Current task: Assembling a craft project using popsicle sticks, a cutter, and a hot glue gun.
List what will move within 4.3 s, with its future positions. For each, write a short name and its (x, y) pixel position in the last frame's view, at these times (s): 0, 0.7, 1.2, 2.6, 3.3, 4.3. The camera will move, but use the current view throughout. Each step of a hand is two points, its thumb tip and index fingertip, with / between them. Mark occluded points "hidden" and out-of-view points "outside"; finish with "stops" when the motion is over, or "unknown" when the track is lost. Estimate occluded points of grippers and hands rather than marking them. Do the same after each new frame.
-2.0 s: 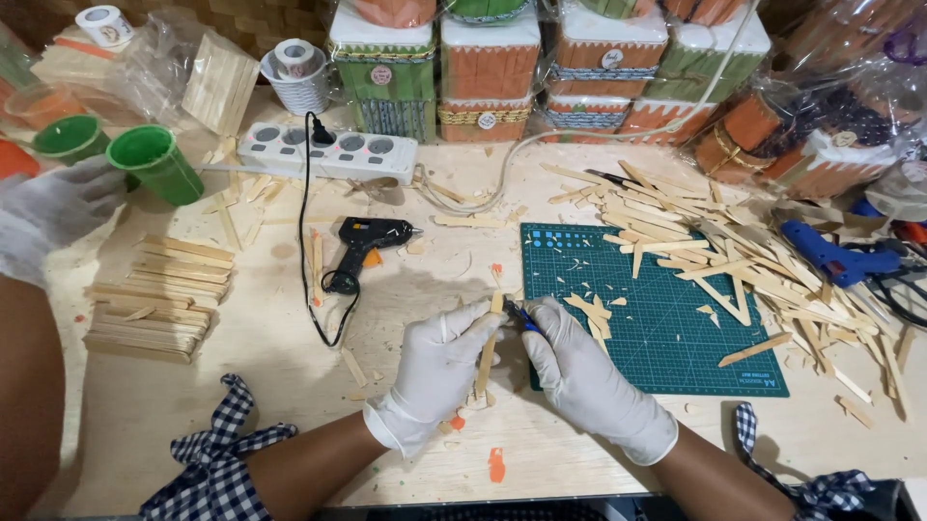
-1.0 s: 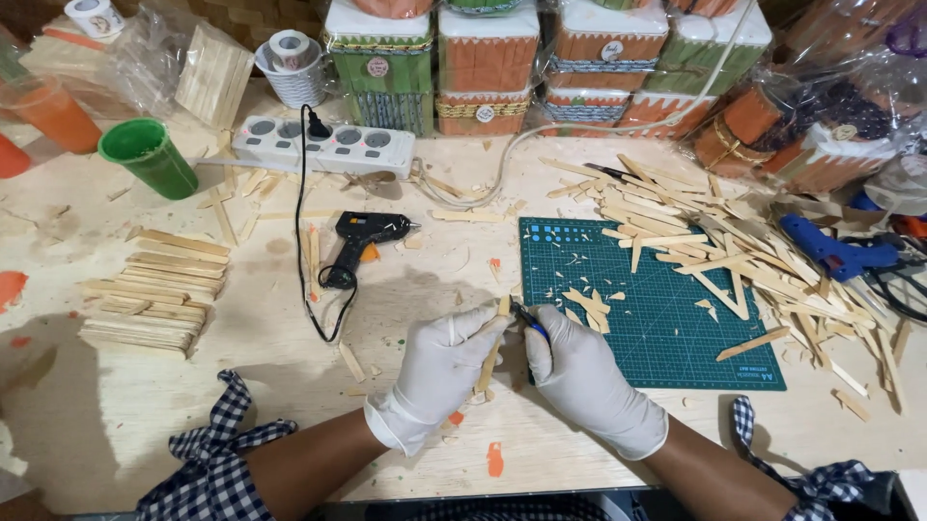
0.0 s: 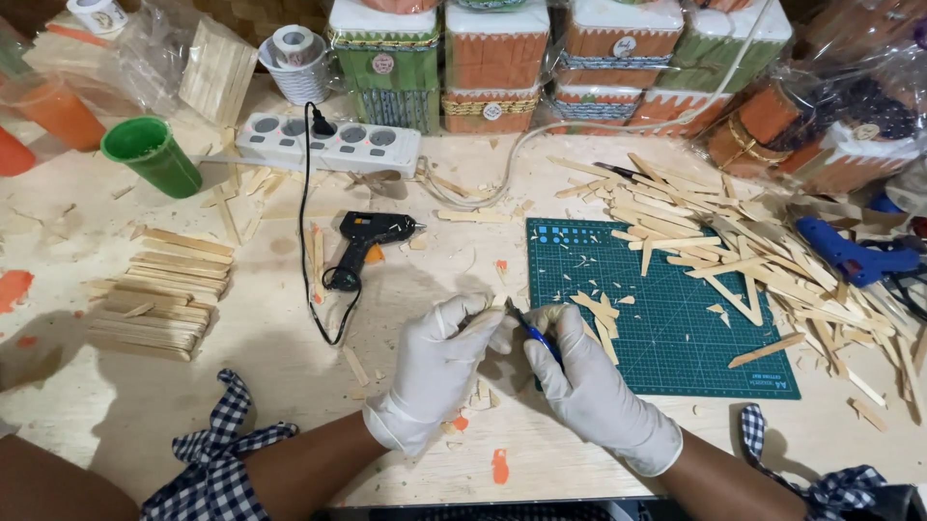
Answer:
blue-handled cutter: (532, 331) (531, 335) (530, 332) (529, 329) (534, 333) (560, 300)
pointed popsicle stick: (479, 333) (480, 342) (484, 342) (483, 338) (486, 340) (493, 291)
left hand: (499, 317)/(506, 321) (498, 318)/(506, 323) (503, 322)/(511, 326) (503, 320)/(510, 317) (507, 326)/(517, 329) (471, 281)/(467, 275)
right hand: (532, 346)/(539, 338) (523, 347)/(520, 306) (529, 344)/(519, 330) (525, 345)/(512, 331) (529, 344)/(526, 333) (526, 324)/(530, 308)

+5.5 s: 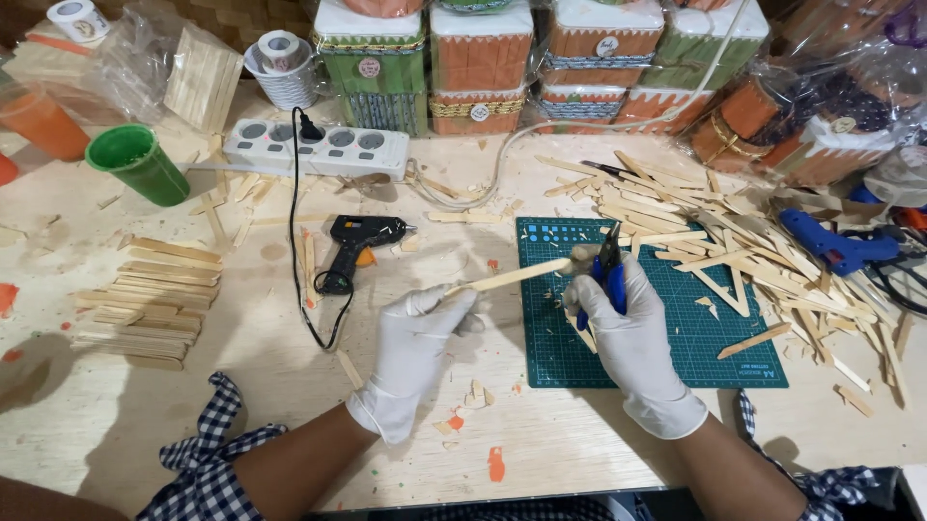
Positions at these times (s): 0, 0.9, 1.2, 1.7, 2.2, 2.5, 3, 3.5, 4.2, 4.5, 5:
blue-handled cutter: (608, 269) (535, 309) (533, 310) (541, 312) (531, 324) (528, 325) (527, 326) (519, 325) (521, 325) (582, 317) (567, 307)
pointed popsicle stick: (510, 276) (506, 273) (509, 275) (514, 279) (502, 289) (499, 292) (501, 298) (495, 295) (495, 297) (486, 305) (491, 298)
left hand: (485, 295)/(480, 285) (477, 295)/(478, 286) (482, 297)/(485, 294) (494, 306)/(480, 291) (487, 312)/(491, 296) (488, 310)/(493, 300) (491, 313)/(501, 318) (485, 308)/(491, 311) (493, 304)/(492, 305) (477, 306)/(467, 303) (478, 305)/(461, 275)
right hand: (572, 278)/(573, 257) (530, 328)/(533, 321) (525, 323)/(528, 303) (534, 325)/(527, 309) (524, 332)/(518, 324) (521, 334)/(513, 318) (523, 336)/(534, 349) (517, 336)/(517, 346) (521, 336)/(509, 326) (540, 320)/(552, 297) (538, 320)/(538, 303)

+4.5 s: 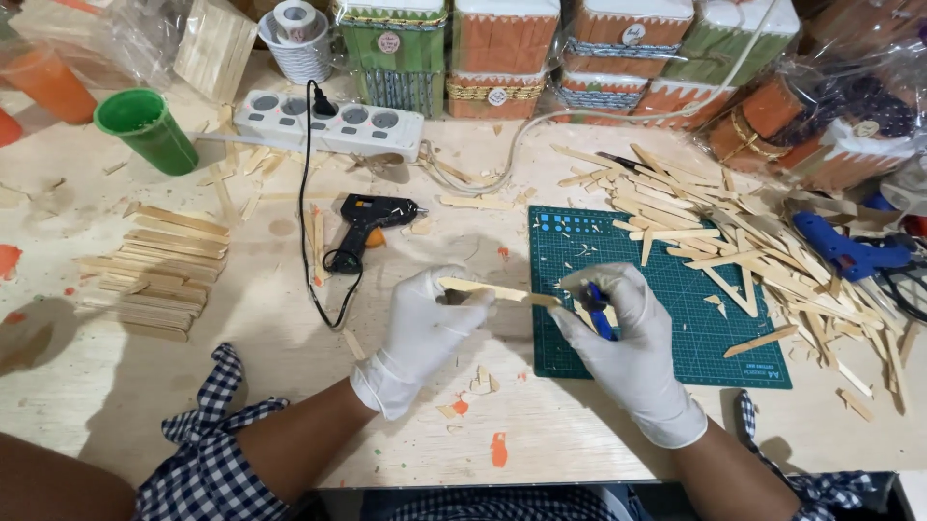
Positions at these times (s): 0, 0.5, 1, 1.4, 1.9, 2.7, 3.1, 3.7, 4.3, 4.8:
blue-handled cutter: (597, 307) (580, 297) (562, 289) (546, 297) (540, 304) (537, 304) (539, 307) (541, 317) (532, 305) (538, 310)
pointed popsicle stick: (500, 291) (505, 284) (480, 250) (511, 254) (515, 267) (516, 271) (520, 274) (522, 279) stops
left hand: (491, 291)/(481, 287) (492, 290)/(475, 259) (483, 278)/(484, 277) (486, 279)/(500, 285) (495, 297)/(504, 283) (489, 303)/(495, 287) (491, 308)/(495, 290) (485, 315)/(493, 302) (493, 310)/(496, 289) (493, 311)/(496, 289)
right hand: (554, 308)/(568, 285) (550, 309)/(550, 291) (539, 309)/(545, 284) (552, 308)/(533, 292) (540, 309)/(522, 292) (541, 313)/(526, 300) (540, 310)/(524, 300) (535, 322)/(540, 330) (544, 316)/(522, 323) (536, 319)/(527, 315)

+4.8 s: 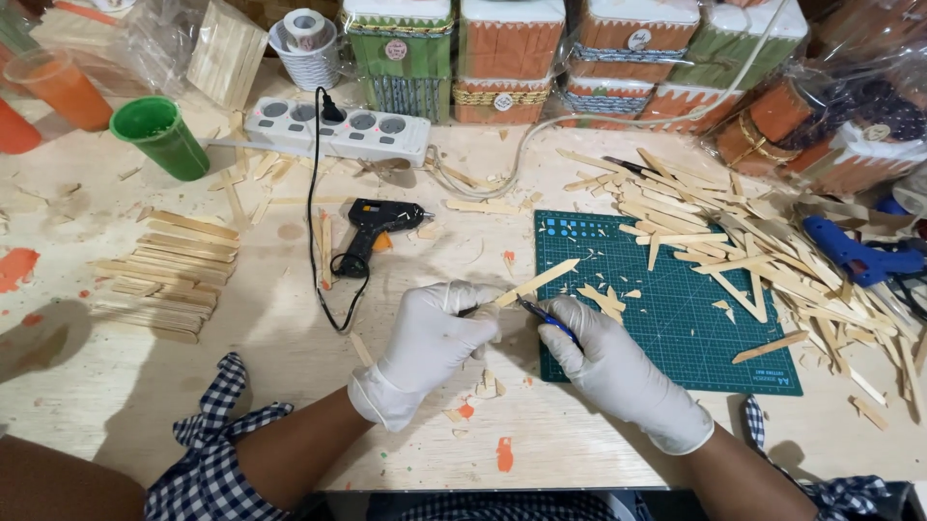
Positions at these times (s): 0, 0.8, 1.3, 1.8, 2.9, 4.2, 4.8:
blue-handled cutter: (545, 316) (539, 321) (564, 319) (572, 300) (537, 310) stops
pointed popsicle stick: (527, 287) (501, 253) (514, 328) (519, 281) (526, 272) (525, 281) (530, 284)
left hand: (500, 316)/(502, 294) (472, 281)/(483, 264) (496, 337)/(501, 321) (528, 314)/(514, 288) (492, 293)/(503, 278) (496, 306)/(503, 288) (501, 306)/(497, 314)
right hand: (542, 324)/(533, 320) (537, 323)/(521, 318) (547, 336)/(545, 311) (533, 318)/(533, 299) (552, 327)/(528, 298) (551, 330)/(530, 296) (543, 330)/(543, 339)

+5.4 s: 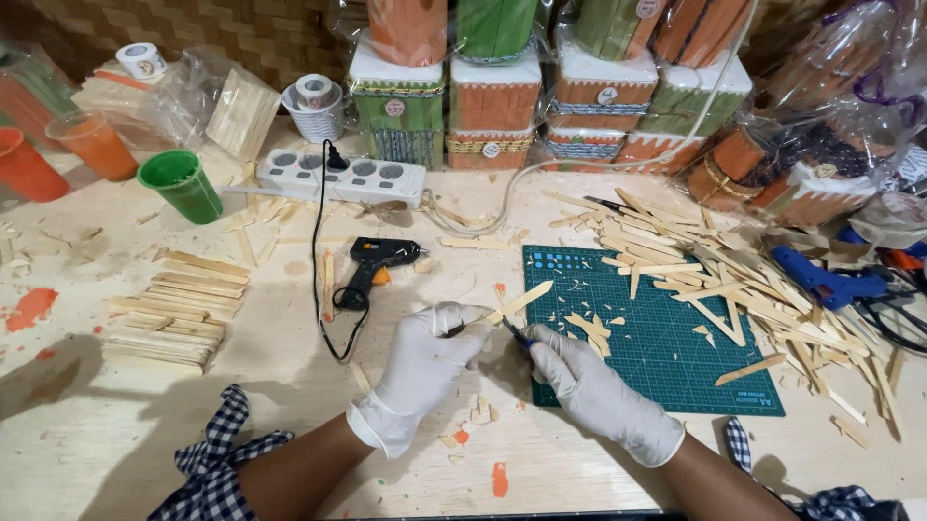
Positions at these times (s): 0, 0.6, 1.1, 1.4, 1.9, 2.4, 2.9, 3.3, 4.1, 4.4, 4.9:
blue-handled cutter: (521, 340) (523, 339) (523, 337) (522, 338) (525, 338) (596, 285) (593, 321) (592, 296) (633, 313) (672, 305) (716, 285)
pointed popsicle stick: (516, 304) (516, 304) (515, 307) (515, 309) (514, 306) (533, 309) (542, 332) (549, 331) hidden hidden hidden
left hand: (484, 325)/(495, 326) (489, 327)/(496, 322) (489, 330)/(491, 315) (489, 330)/(494, 320) (487, 326)/(497, 320) (511, 334)/(513, 333) (524, 352)/(519, 339) (521, 354)/(525, 345) (531, 369)/(530, 351) (575, 321)/(592, 308) (600, 430)/(599, 364)
right hand: (534, 348)/(538, 372) (539, 345)/(537, 366) (537, 348)/(535, 364) (532, 349)/(538, 367) (528, 346)/(536, 370) (552, 315)/(560, 293) (539, 330)/(553, 309) (551, 325)/(553, 310) (617, 343)/(615, 305) (651, 327)/(654, 295) (705, 292)/(705, 272)

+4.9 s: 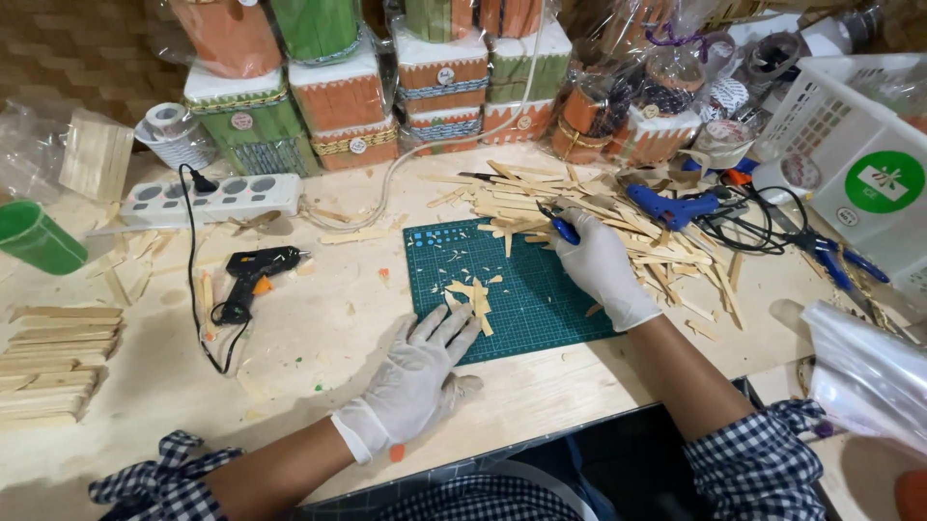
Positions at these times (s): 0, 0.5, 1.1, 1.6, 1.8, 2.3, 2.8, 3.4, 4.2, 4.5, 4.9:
blue-handled cutter: (562, 227) (576, 192) (529, 193) (540, 186) (555, 188) (584, 198) (585, 200) (577, 198) (491, 239) (473, 252) (466, 262)
plain popsicle stick: hidden hidden hidden hidden hidden hidden hidden (543, 203) (442, 283) (437, 281) (446, 289)
left hand: (485, 379)/(478, 321) (497, 338)/(479, 282) (471, 310)/(474, 303) (468, 305)/(475, 297) (469, 306)/(478, 299) (471, 305)/(480, 299) (468, 304)/(478, 300) (459, 292)/(467, 281) (439, 269)/(453, 264) (435, 267)/(444, 247) (446, 275)/(451, 254)
right hand: (552, 235)/(553, 218) (559, 197)/(571, 188) (545, 202)/(525, 181) (563, 201)/(541, 187) (576, 205)/(558, 176) (570, 205)/(584, 190) (574, 210)/(577, 197) (558, 214)/(559, 205) (485, 241)/(485, 248) (476, 251)/(468, 247) (469, 269)/(462, 273)

